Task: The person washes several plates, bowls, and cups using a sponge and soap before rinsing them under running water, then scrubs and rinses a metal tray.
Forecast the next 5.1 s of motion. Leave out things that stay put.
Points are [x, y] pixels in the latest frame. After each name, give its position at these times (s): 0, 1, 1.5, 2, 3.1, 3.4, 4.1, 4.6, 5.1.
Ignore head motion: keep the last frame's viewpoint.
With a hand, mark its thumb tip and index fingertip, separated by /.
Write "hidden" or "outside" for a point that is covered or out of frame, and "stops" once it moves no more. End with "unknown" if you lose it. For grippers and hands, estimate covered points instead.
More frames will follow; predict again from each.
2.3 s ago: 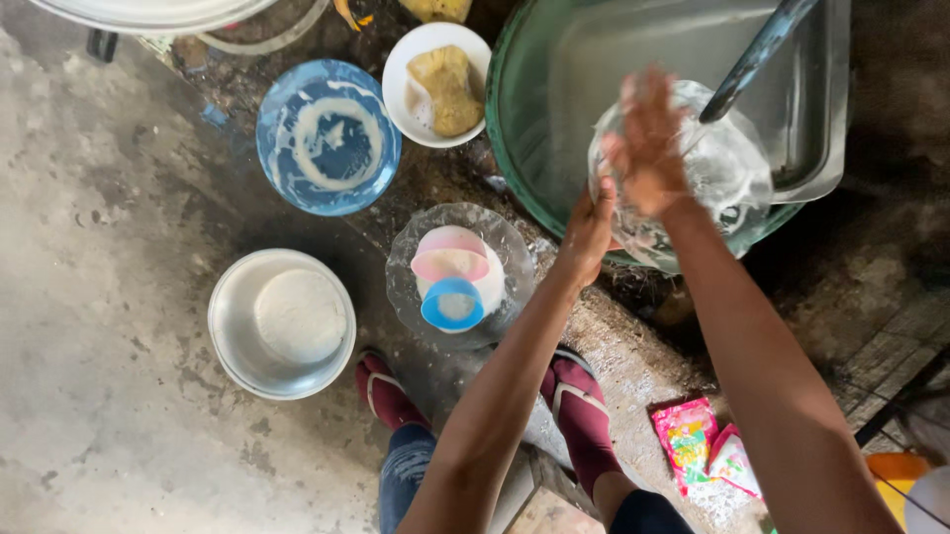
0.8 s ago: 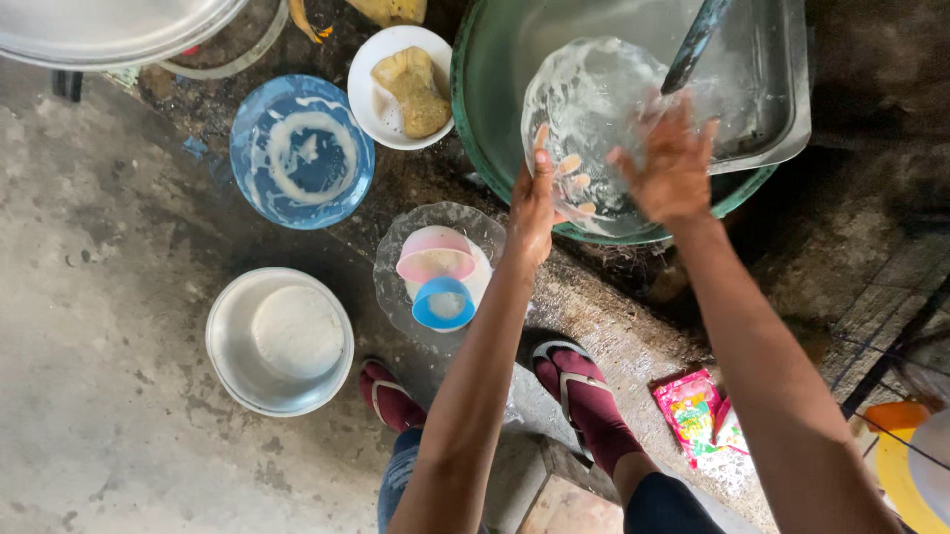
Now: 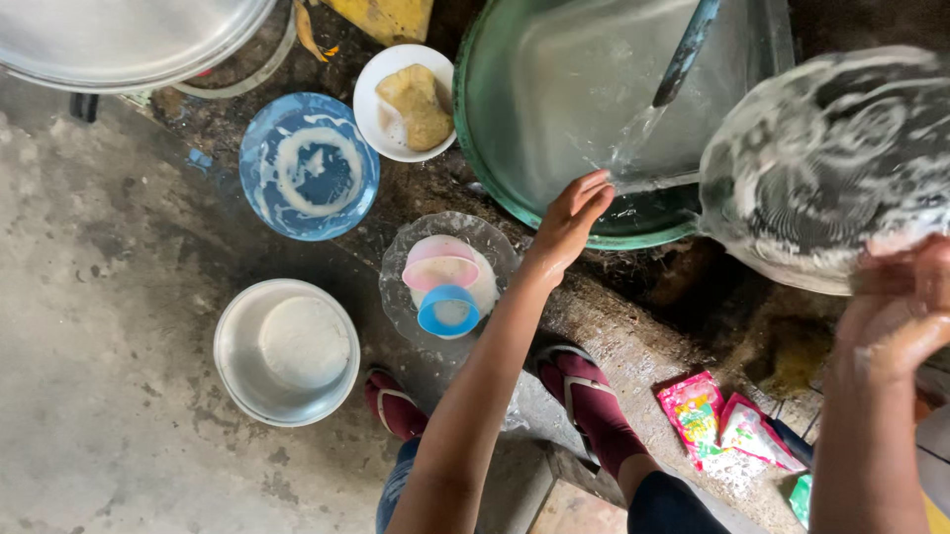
clear glass plate: [839, 171] [589, 173] [626, 165] [630, 132] [640, 150] [631, 156] [641, 159] [602, 144] [618, 153]
left hand: [607, 190]/[605, 170] [665, 129]/[665, 129] [570, 98]/[559, 133] [535, 134]/[543, 152] [564, 142]/[560, 110] [567, 148]/[555, 113] [578, 165]/[554, 128] [546, 168]/[528, 132] [540, 166]/[544, 140]
right hand: [922, 257]/[904, 263] [678, 163]/[659, 159] [748, 115]/[709, 122] [683, 146]/[664, 139] [626, 183]/[630, 167] [574, 162]/[581, 101] [631, 102]/[630, 93] [562, 135]/[563, 137] [627, 117]/[639, 103]

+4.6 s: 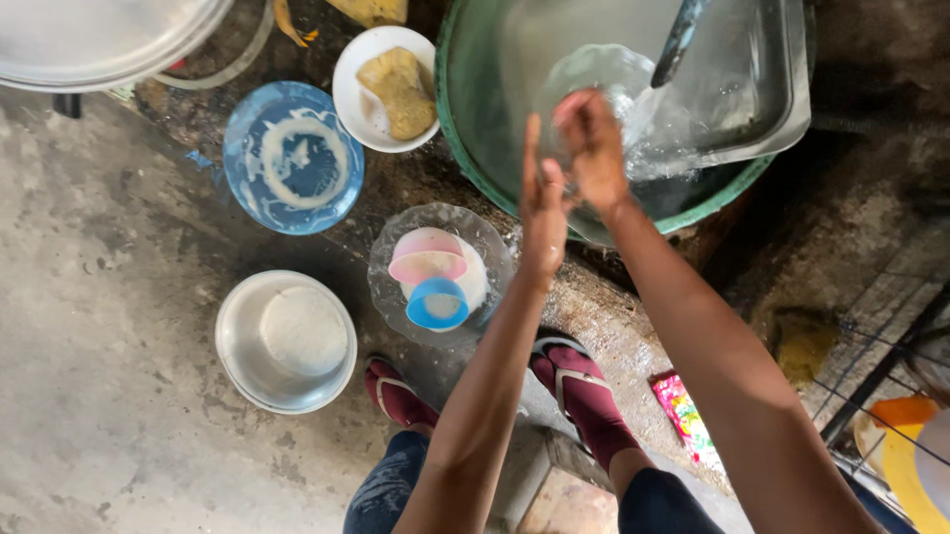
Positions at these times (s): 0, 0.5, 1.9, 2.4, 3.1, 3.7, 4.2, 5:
clear glass plate: [606, 141] [627, 147] [569, 234] [327, 328] [346, 340] [308, 353] stops
blue plastic plate: [294, 157] [294, 157] [294, 157] [294, 157] [294, 157] [319, 181] [548, 211] [678, 123]
left hand: [547, 165]/[531, 123] [543, 160]/[550, 130] [528, 156]/[516, 167] [327, 398]/[348, 395] [369, 384]/[387, 376] [336, 324]/[355, 319] [466, 207]/[487, 198] [610, 150]/[614, 125]
right hand: [569, 125]/[570, 127] [642, 101]/[655, 86] [623, 238]/[610, 213] [395, 278]/[391, 244] [378, 252]/[365, 235] [362, 212]/[356, 207] [618, 272]/[582, 260] [650, 129]/[695, 70]

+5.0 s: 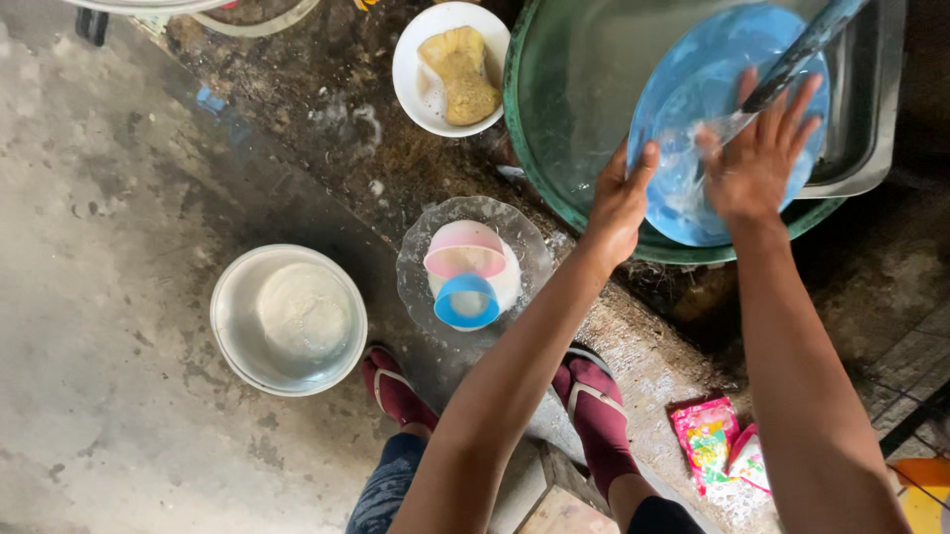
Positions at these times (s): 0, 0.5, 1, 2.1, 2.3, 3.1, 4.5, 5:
blue plastic plate: [727, 123] [698, 99] [695, 114] [679, 100] [649, 67] [687, 172] [749, 101] [703, 220]
left hand: [647, 144]/[651, 119] [576, 134]/[601, 129] [632, 121]/[614, 92] [600, 139]/[556, 138] [585, 127]/[543, 132] [583, 214]/[594, 203] [663, 128]/[648, 72] [588, 201]/[603, 186]
right hand: [691, 127]/[747, 71] [676, 224]/[682, 172] [666, 240]/[694, 187] [768, 146]/[753, 158] [736, 116]/[708, 119] [765, 220]/[745, 215] [732, 200]/[790, 152] [780, 225]/[781, 179]

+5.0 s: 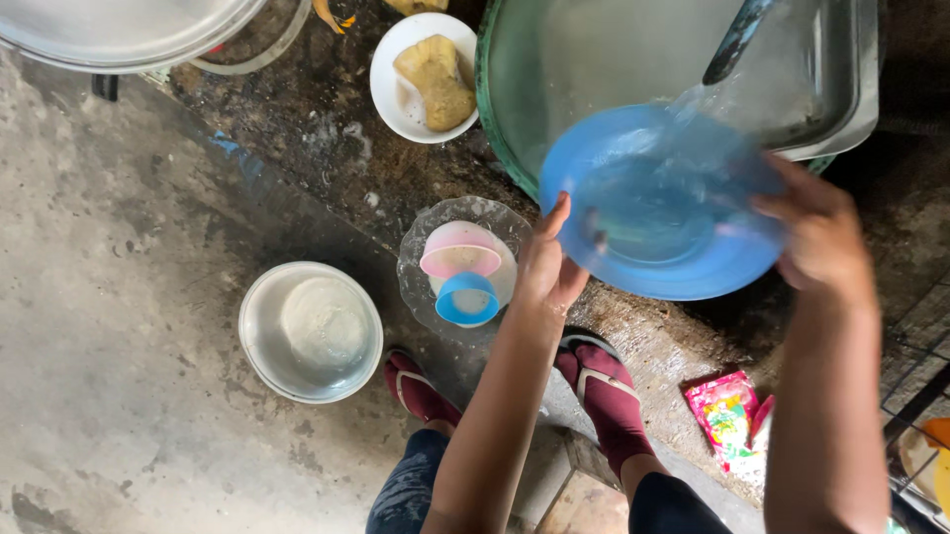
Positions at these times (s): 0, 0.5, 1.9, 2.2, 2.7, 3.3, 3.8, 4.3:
blue plastic plate: [665, 202] [653, 110] [344, 345] [321, 339] stops
small blue plastic cup: [468, 300] [468, 300] [468, 300] [468, 300] [531, 258] [664, 147] [675, 131] [687, 152]
left hand: [564, 195]/[580, 178] [572, 125]/[578, 110] [372, 378]/[379, 367] [366, 351]/[395, 337] [436, 212]/[438, 194] [615, 116]/[651, 137] [648, 103]/[654, 80] [673, 116]/[668, 127]
right hand: [757, 195]/[754, 149] [713, 168]/[734, 125] [427, 255]/[433, 204] [509, 230]/[507, 212] [574, 254]/[581, 253] [704, 146]/[716, 160] [743, 122]/[720, 109] [671, 194]/[689, 162]

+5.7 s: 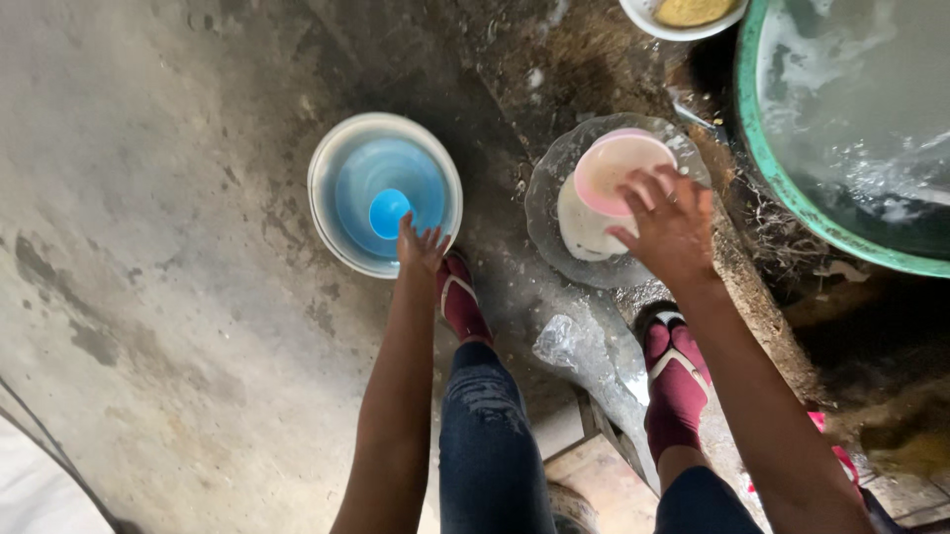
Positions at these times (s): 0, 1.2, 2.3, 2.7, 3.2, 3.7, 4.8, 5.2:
small pink plastic bowl: [623, 171] outside outside outside [657, 125] [405, 197] [471, 174] [471, 174]
scalloped clear glass dish: [616, 200] [616, 200] [616, 200] [616, 200] [616, 200] [616, 200] [943, 209] outside
left hand: [402, 215]/[409, 221] [931, 88]/[901, 111] outside/[927, 54] outside/[930, 89] [645, 185]/[599, 124] [419, 204]/[409, 211] [823, 122]/[816, 110] [916, 106]/outside
right hand: [613, 230]/[624, 190] outside outside outside [788, 204]/[797, 170] [652, 249]/[681, 208] outside outside

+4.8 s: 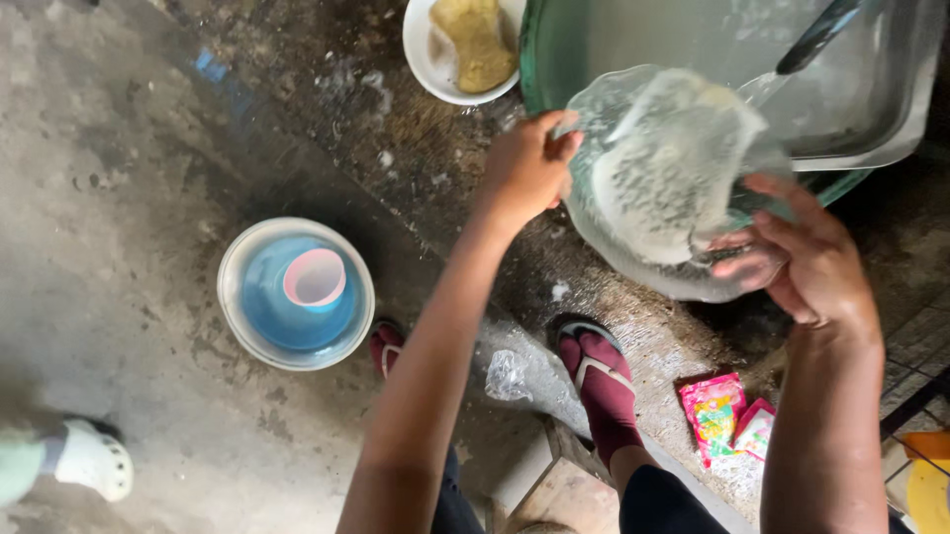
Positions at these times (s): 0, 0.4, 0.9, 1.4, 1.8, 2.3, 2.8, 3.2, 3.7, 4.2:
scalloped clear glass dish: [675, 184] [791, 94] [679, 87] [699, 89] [765, 139] [779, 133] [679, 34] [767, 160] [853, 202] [809, 167]
left hand: [576, 141]/[574, 131] [656, 103]/[678, 78] [597, 93]/[611, 100] [599, 91]/[608, 80] [713, 98]/[686, 67] [694, 114]/[642, 88] [694, 115]/[655, 55] [674, 72]/[667, 73] [717, 110]/[732, 117] [693, 117]/[724, 102]
right hand: [758, 218]/[742, 182] [856, 144]/[911, 104] [615, 115]/[632, 40] [617, 140]/[620, 65] [776, 230]/[760, 230] [878, 173]/[851, 176] [765, 97]/[736, 83] [889, 185]/[851, 195] outside/[949, 226] [842, 266]/[828, 224]

